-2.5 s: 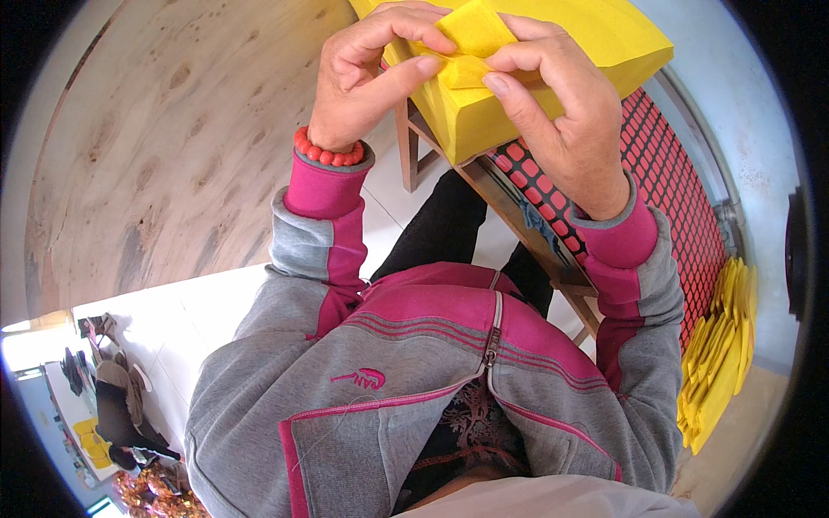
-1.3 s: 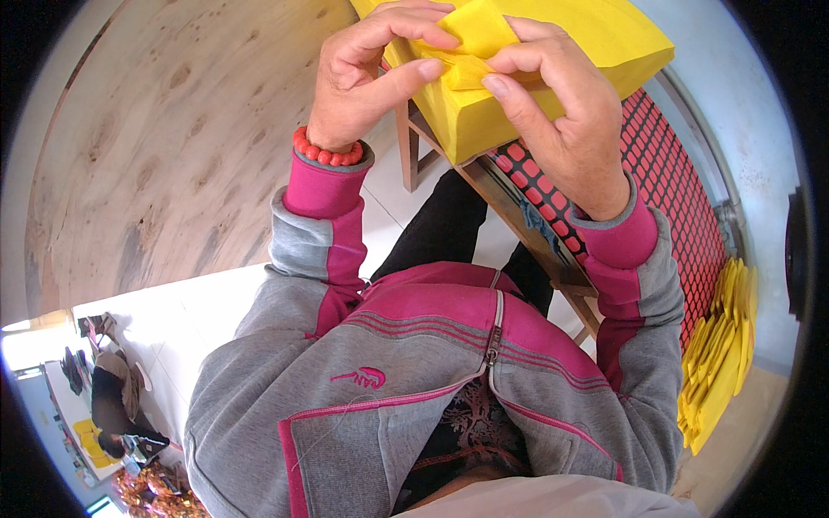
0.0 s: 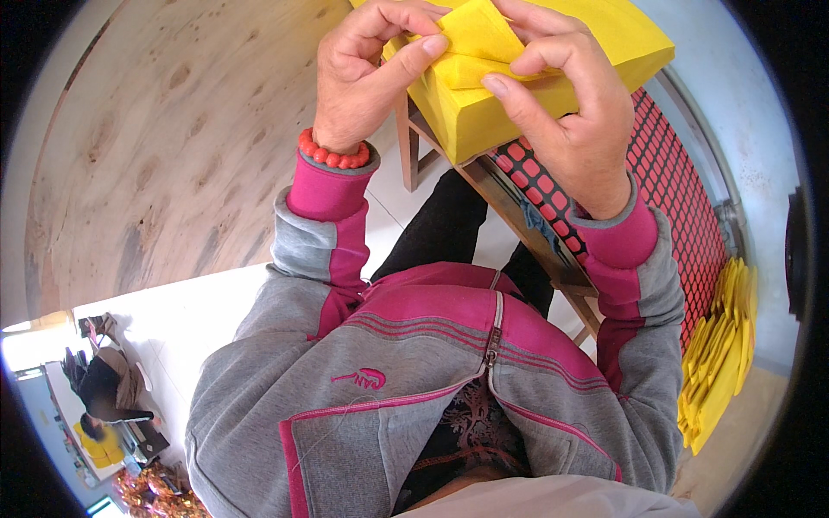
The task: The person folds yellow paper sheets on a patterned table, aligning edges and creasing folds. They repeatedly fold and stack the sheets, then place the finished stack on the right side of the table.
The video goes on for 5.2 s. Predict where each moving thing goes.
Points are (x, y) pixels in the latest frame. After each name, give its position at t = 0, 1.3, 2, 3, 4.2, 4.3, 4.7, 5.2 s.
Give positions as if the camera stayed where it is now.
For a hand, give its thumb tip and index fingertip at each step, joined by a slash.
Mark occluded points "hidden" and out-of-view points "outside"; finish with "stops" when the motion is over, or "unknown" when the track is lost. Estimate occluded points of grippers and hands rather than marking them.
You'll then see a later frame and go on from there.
bunch of yellow paper sheets: (477, 34) (474, 35) (467, 69) (453, 113) (484, 29) stops
left hand: (412, 43)/(414, 32) (421, 45)/(426, 44) (421, 66)/(442, 53) (411, 47)/(437, 41) (419, 61)/(458, 54) (417, 63)/(457, 54) (436, 67)/(449, 53) (435, 45)/(440, 38)
right hand: (495, 79)/(518, 52) (490, 81)/(501, 63) (496, 77)/(515, 57) (547, 222)/(553, 208) (508, 88)/(507, 64) (511, 85)/(512, 66) (510, 84)/(517, 65) (509, 81)/(509, 63)

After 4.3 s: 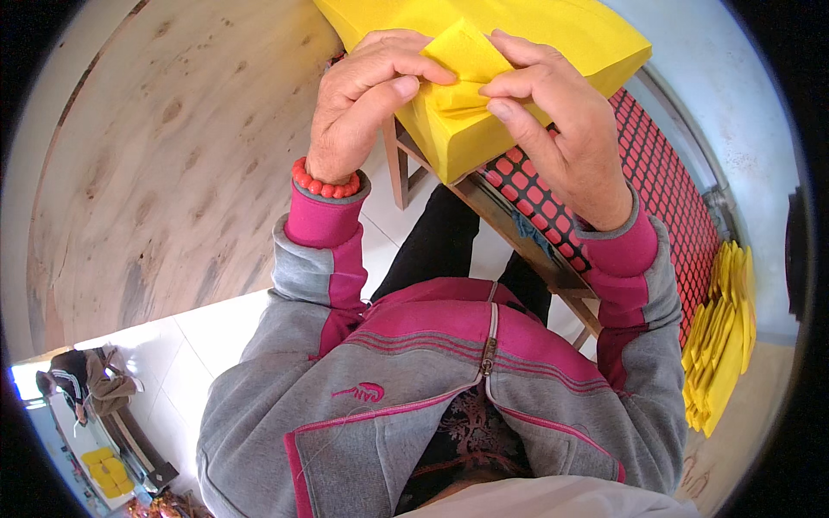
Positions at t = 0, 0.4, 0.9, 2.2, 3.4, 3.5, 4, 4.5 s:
left hand: (404, 90)/(442, 79) (422, 93)/(434, 79) (420, 71)/(424, 64) (420, 90)/(428, 77) (399, 91)/(428, 77) (396, 96)/(424, 75) (420, 89)/(427, 81) (420, 83)/(423, 78)

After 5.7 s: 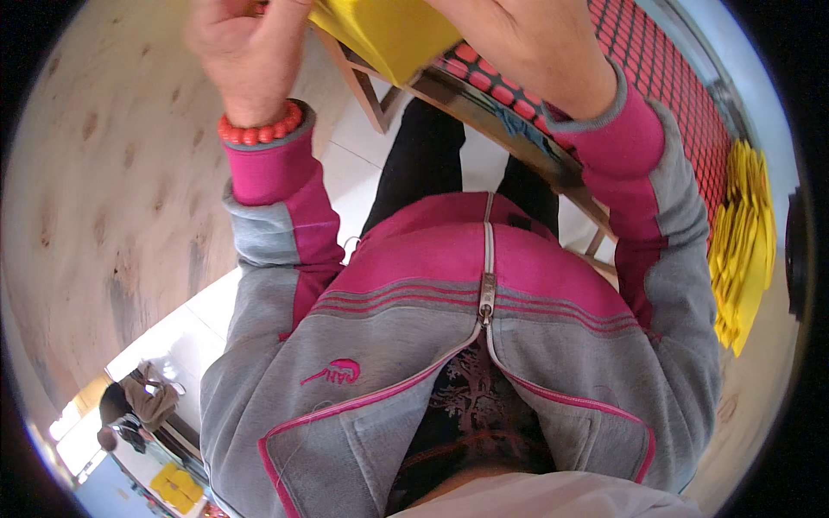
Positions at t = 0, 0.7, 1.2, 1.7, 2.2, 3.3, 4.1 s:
bunch of yellow paper sheets: (343, 8) (365, 17) outside outside outside outside outside
right hand: outside (478, 180)/(473, 168) (528, 124)/(538, 106) (526, 134)/(536, 117) (556, 165)/(579, 149) outside outside

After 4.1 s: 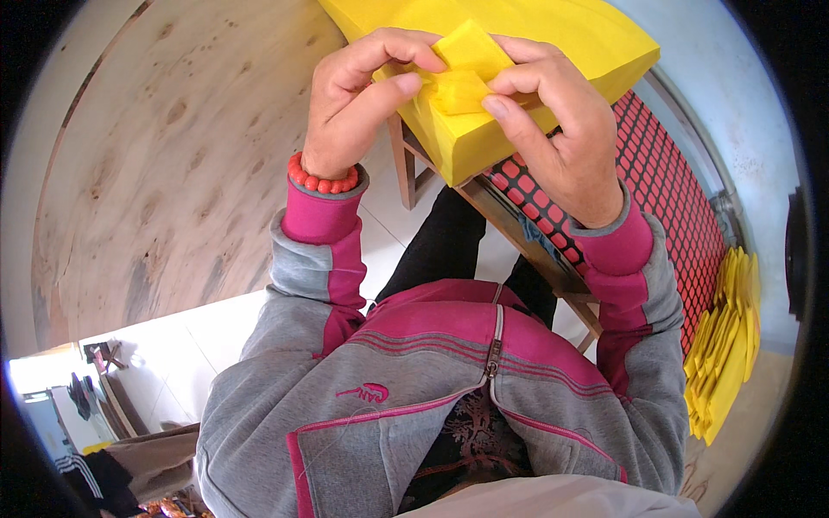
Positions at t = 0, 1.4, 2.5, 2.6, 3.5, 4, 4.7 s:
bunch of yellow paper sheets: (471, 52) (472, 52) (471, 53) (473, 52) (518, 22) (517, 13) (513, 13)
left hand: (422, 77)/(426, 65) (417, 85)/(430, 69) (431, 95)/(432, 75) (436, 95)/(434, 76) (372, 68)/(377, 58) (341, 58)/(344, 42) (343, 46)/(339, 18)
right hand: (493, 104)/(501, 90) (493, 101)/(501, 86) (493, 101)/(501, 86) (494, 101)/(502, 86) (453, 97)/(472, 60) (428, 103)/(453, 46) (438, 76)/(439, 38)

